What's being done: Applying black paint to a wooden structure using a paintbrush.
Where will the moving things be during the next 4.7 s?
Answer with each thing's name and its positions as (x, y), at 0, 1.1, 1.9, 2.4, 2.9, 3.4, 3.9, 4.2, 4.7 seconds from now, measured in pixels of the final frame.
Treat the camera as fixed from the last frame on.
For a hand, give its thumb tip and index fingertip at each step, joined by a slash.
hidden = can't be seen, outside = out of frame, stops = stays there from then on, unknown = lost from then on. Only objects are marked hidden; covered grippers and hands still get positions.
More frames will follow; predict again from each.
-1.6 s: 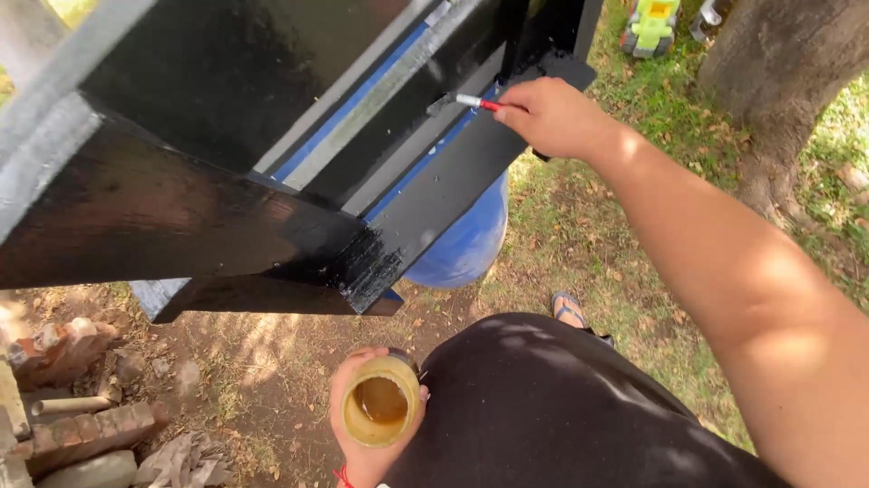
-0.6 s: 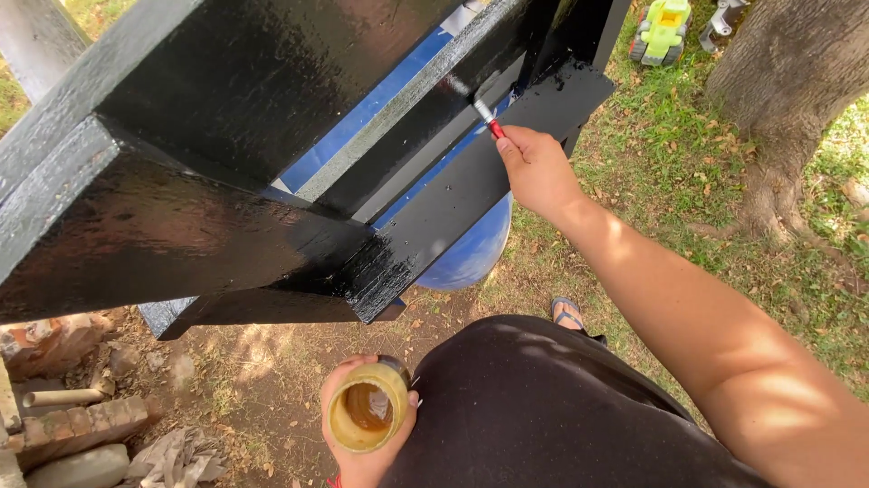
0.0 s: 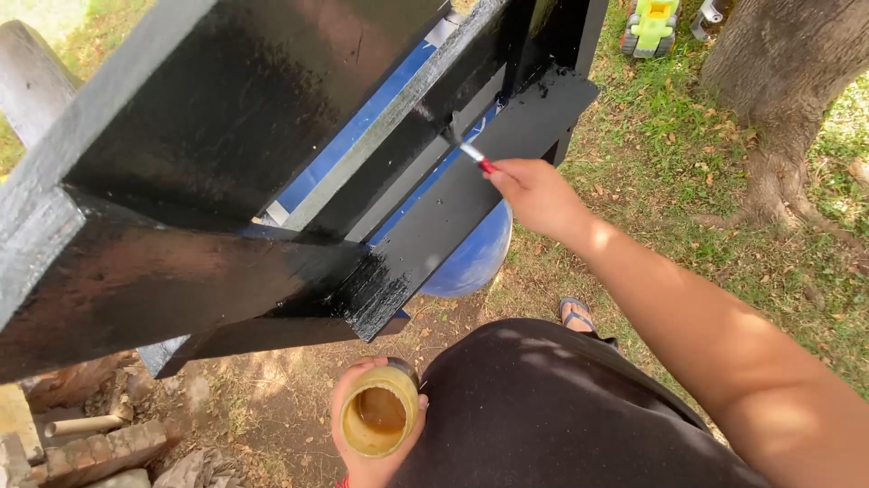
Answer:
red-handled paintbrush: (485, 164) (525, 133) (542, 98) (516, 150) (485, 159) (537, 116) (483, 141) (482, 104) (498, 90)
left hand: (424, 405)/(367, 369) (431, 400)/(375, 361) (435, 401)/(377, 362) (427, 403)/(371, 368) (430, 399)/(370, 364) (434, 405)/(377, 370) (440, 398)/(385, 363) (438, 403)/(383, 366) (441, 408)/(384, 372)
right hand: (494, 172)/(481, 178) (531, 146)/(516, 145) (546, 115)/(527, 114) (526, 167)/(504, 171) (496, 168)/(476, 184) (543, 131)/(527, 126) (500, 143)/(486, 138) (498, 102)/(516, 116) (513, 92)/(530, 103)

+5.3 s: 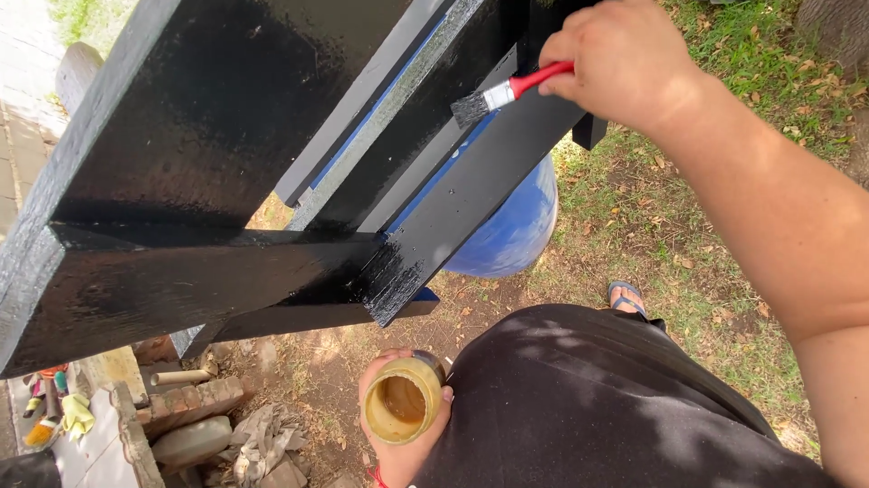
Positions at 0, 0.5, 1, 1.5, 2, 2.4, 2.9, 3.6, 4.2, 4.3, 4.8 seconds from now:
red-handled paintbrush: (520, 85) (498, 61) (555, 85) (512, 149) (520, 130) (524, 129) (511, 125) (517, 112) (540, 105) (494, 145) (516, 138)
right hand: (545, 88)/(557, 69) (525, 44)/(555, 38) (569, 108)/(561, 80) (529, 161)/(508, 152) (535, 146)/(522, 133) (536, 146)/(526, 130) (525, 141)/(513, 120) (526, 131)/(519, 110) (549, 125)/(539, 108) (509, 162)/(497, 144) (533, 151)/(514, 141)

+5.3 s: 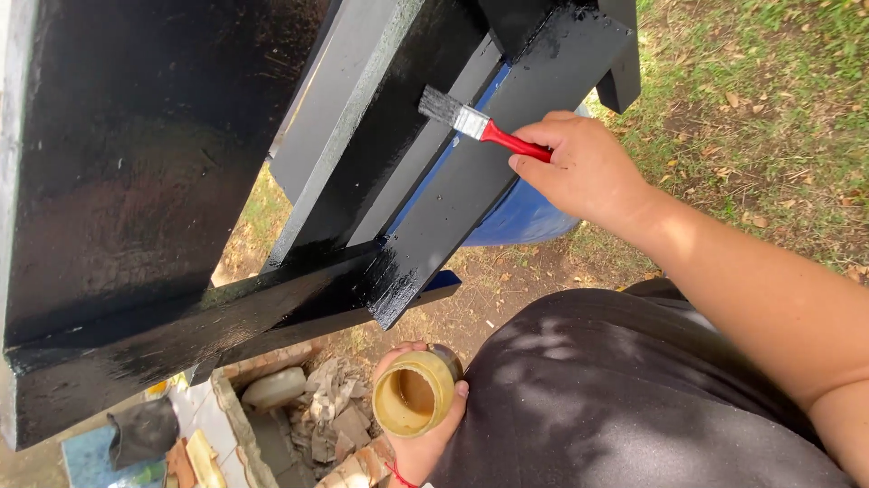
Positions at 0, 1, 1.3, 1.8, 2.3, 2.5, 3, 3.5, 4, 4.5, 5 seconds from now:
red-handled paintbrush: (496, 134) (473, 145) (464, 137) (457, 142) (432, 199) (468, 131) (534, 99) (430, 184) (455, 148) (425, 185) (441, 195)
glass jar of amber liquid: (415, 390) (398, 393) (391, 390) (386, 388) (386, 378) (385, 377) (380, 391) (387, 400) (388, 405) (382, 421) (378, 426)
left hand: (462, 386)/(409, 351) (443, 390)/(392, 356) (434, 389)/(388, 354) (428, 389)/(380, 351) (426, 384)/(382, 342) (424, 382)/(379, 342) (418, 393)/(379, 357) (425, 405)/(380, 367) (427, 410)/(384, 369) (419, 425)/(375, 389) (415, 428)/(374, 394)
right hand: (515, 157)/(506, 155) (489, 171)/(495, 158) (482, 157)/(474, 171) (464, 169)/(456, 140) (458, 211)/(438, 195) (485, 148)/(472, 122) (540, 127)/(525, 121) (439, 210)/(434, 186) (469, 172)/(457, 157) (436, 210)/(422, 189) (456, 216)/(443, 191)

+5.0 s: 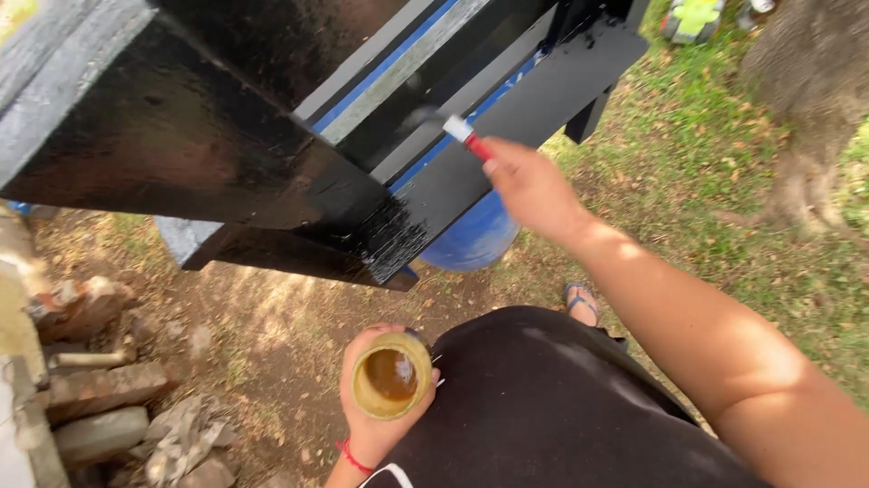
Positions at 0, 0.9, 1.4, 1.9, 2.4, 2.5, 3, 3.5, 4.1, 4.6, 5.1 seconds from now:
red-handled paintbrush: (475, 145) (591, 70) (599, 37) (450, 158) (449, 177) (452, 154) (466, 164) (492, 178) (480, 166) (467, 156) (457, 152)
glass jar of amber liquid: (392, 373) (393, 363) (390, 358) (403, 353) (386, 368) (390, 370) (386, 376) (382, 377) (389, 374) (390, 371) (396, 369)
left hand: (437, 375)/(392, 334) (438, 368)/(384, 323) (435, 359)/(383, 319) (441, 356)/(395, 316) (426, 368)/(377, 332) (431, 368)/(384, 334) (429, 370)/(374, 339) (427, 374)/(371, 341) (433, 369)/(379, 335) (432, 367)/(384, 336) (436, 370)/(391, 335)
right hand: (491, 165)/(472, 146) (595, 99)/(581, 81) (597, 67)/(583, 46) (463, 182)/(447, 155) (465, 194)/(446, 187) (467, 173)/(448, 159) (474, 190)/(467, 157) (496, 204)/(490, 189) (489, 185)/(483, 186) (481, 167)/(467, 181) (468, 163)/(461, 183)

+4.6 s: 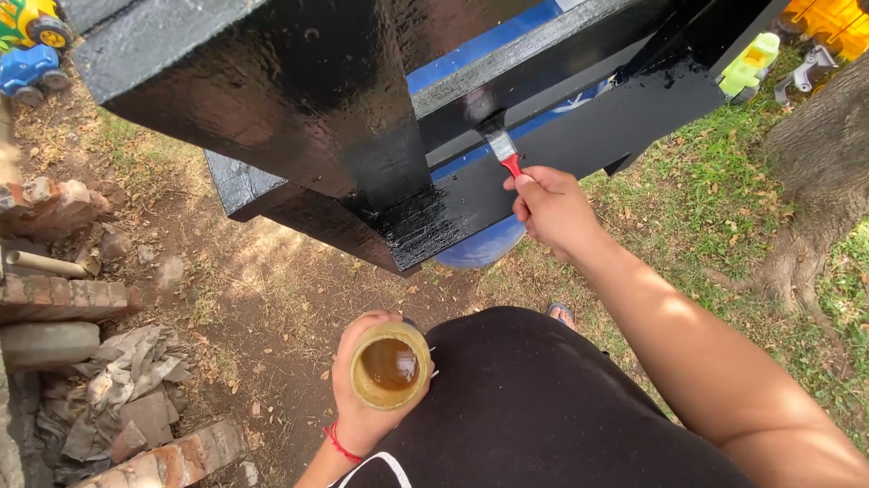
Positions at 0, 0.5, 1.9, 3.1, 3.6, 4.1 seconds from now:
red-handled paintbrush: (512, 164) (504, 157) (537, 168) hidden hidden (482, 341)
glass jar of amber liquid: (391, 363) (398, 363) (423, 350) (438, 336) stops
left hand: (433, 368)/(393, 327) (438, 373)/(401, 328) (462, 362)/(425, 310) (463, 338)/(421, 291) (455, 339)/(418, 292) (423, 312)/(411, 290)
right hand: (523, 179)/(505, 189) (512, 171)/(500, 189) (543, 194)/(532, 175) unknown

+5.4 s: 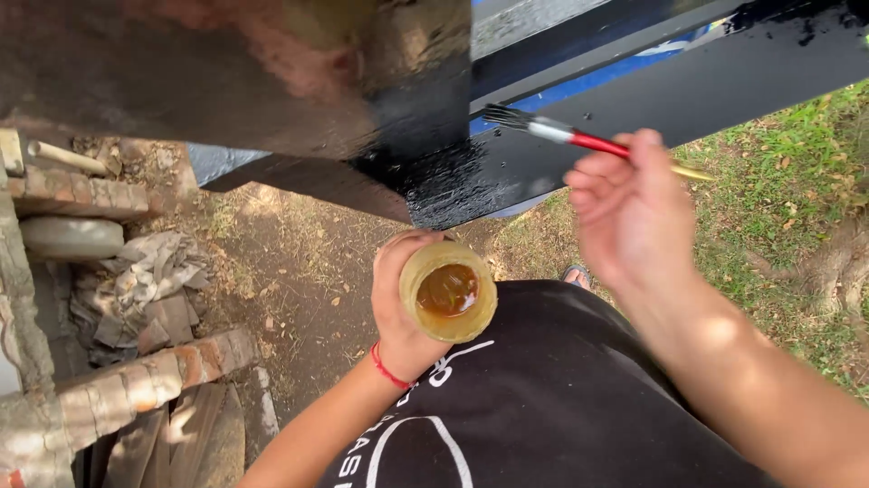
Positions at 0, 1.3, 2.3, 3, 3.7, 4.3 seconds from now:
red-handled paintbrush: (587, 141) (678, 89) (531, 160) (665, 123) (590, 126) (826, 214)
glass jar of amber liquid: (448, 289) (396, 366) (447, 466) (459, 477) outside (554, 250)
left hand: (485, 296)/(429, 243) (447, 354)/(389, 312) (505, 445)/(426, 412) (512, 450)/(438, 422) (512, 461)/(439, 448) (621, 280)/(546, 219)
right hand: (647, 135)/(616, 139) (666, 139)/(679, 129) (546, 185)/(545, 180) (638, 177)/(650, 165) (598, 169)/(593, 162) (822, 264)/(831, 250)

